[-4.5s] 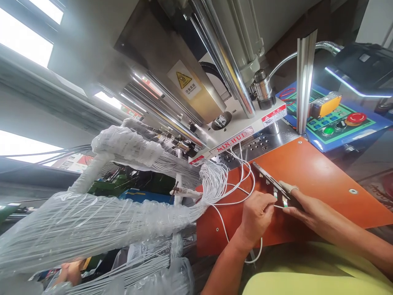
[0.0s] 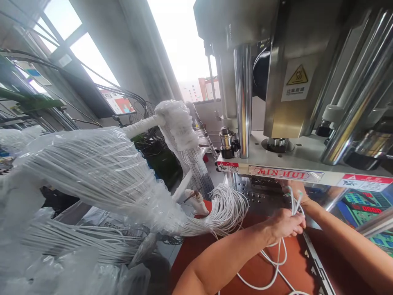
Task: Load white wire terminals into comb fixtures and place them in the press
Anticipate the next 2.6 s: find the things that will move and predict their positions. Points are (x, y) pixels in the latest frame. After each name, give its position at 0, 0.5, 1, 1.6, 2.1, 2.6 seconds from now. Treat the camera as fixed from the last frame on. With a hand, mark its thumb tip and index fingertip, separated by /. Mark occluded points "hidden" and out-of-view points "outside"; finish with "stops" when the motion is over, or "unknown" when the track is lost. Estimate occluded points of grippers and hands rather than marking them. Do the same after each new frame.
metal comb fixture: (317, 262) (317, 262) outside outside (320, 278) (319, 278)
metal comb fixture: hidden hidden (343, 252) (356, 282) stops
white cable with terminals: (261, 288) (261, 288) (261, 288) (261, 288) outside outside
white cable with terminals: (284, 246) (232, 203) hidden hidden hidden hidden
left hand: (305, 210)/(299, 224) (209, 168)/(200, 172) (320, 292)/(346, 278) (314, 282)/(321, 270) outside outside

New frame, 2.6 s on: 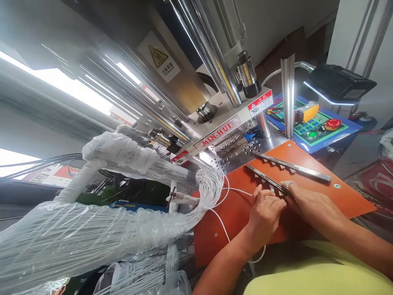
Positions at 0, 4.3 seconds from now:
metal comb fixture: (272, 182) (221, 145)
white cable with terminals: (255, 261) (238, 191)
left hand: (280, 207)/(285, 207) (231, 159)/(227, 156)
right hand: (287, 196)/(288, 197) (239, 142)/(239, 143)

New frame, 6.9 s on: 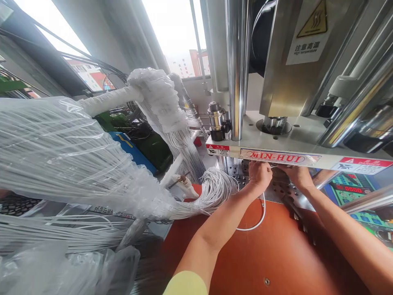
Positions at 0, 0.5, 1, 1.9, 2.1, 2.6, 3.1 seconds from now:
left hand: (266, 169)/(270, 171) (268, 172)/(273, 168) (268, 172)/(273, 170) (275, 177)/(275, 172) (272, 176)/(273, 172) (267, 170)/(269, 165) (267, 179)/(269, 167)

